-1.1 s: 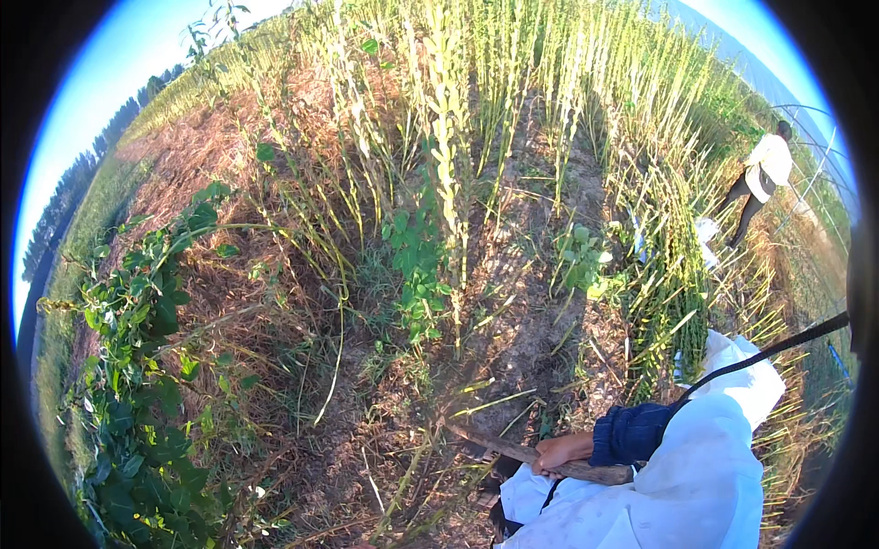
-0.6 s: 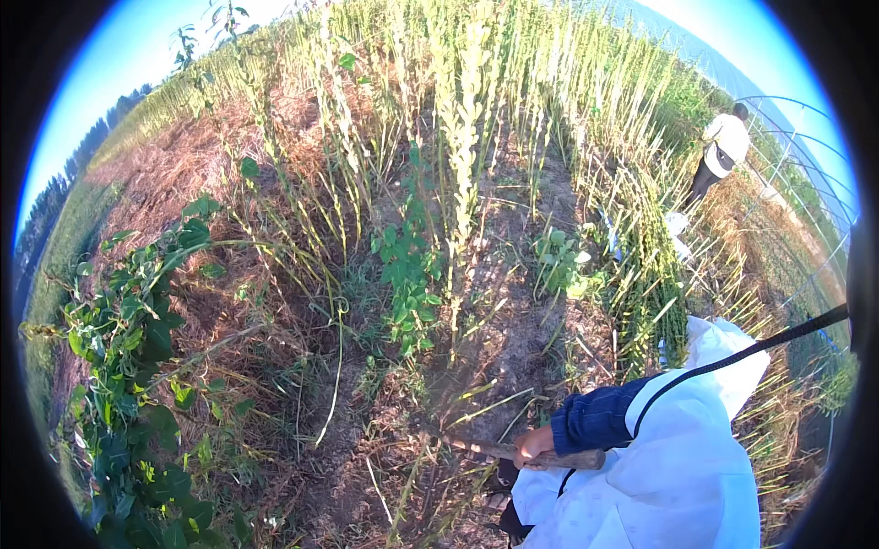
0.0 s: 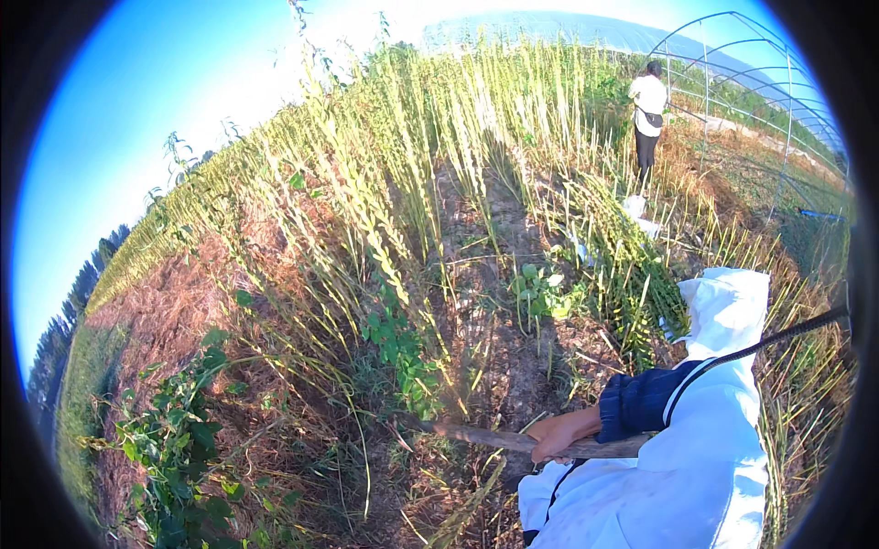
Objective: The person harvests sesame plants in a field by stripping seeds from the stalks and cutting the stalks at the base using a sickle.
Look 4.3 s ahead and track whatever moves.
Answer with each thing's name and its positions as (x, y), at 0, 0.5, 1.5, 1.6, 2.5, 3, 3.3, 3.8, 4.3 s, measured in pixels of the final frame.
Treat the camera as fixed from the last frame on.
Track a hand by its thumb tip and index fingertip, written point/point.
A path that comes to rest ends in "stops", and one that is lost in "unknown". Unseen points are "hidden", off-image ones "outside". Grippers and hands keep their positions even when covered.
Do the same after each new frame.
wooden-handled sickle: (515, 442) (450, 470) (451, 524) (440, 531) (438, 514) (474, 465) (492, 468) (505, 444) (418, 500)
bunch of green sesame stalks: (460, 519) outside outside outside outside outside outside outside hidden
left hand: (365, 535)/(380, 534) outside outside outside outside outside outside outside unknown
right hand: (536, 461)/(545, 458) (486, 483)/(485, 477) (474, 492)/(480, 491) (467, 487)/(471, 487) (502, 482)/(496, 485) (500, 461)/(502, 457) (520, 458)/(522, 454) (554, 423)/(555, 421) (550, 470)/(526, 466)

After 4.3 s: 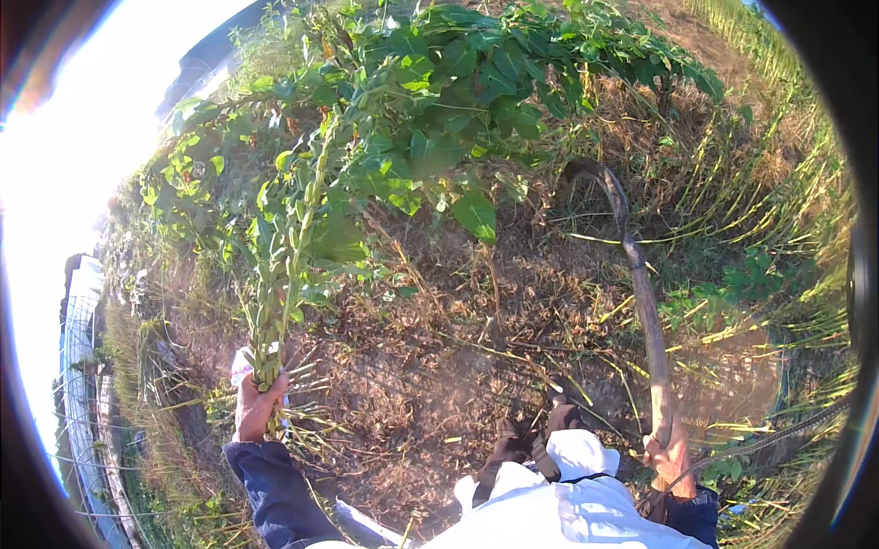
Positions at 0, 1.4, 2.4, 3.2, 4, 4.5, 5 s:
wooden-handled sickle: (646, 295) (528, 199) (593, 253) (564, 284) (532, 251) (585, 89) (520, 307)
bunch of green sesame stalks: (282, 268) (289, 422) (203, 390) (201, 374) (292, 460) outside (307, 524)
broad-leafed green vine: (419, 110) (417, 176) (497, 157) (497, 157) (429, 234) (395, 286) (405, 320)
left hand: (283, 375)/(278, 375) outside unknown
right hand: (647, 436)/(655, 412) (593, 232)/(608, 211) (627, 253)/(645, 214) (601, 259)/(615, 219) (571, 229)/(576, 191) (589, 85)/(606, 87) (571, 286)/(571, 258)

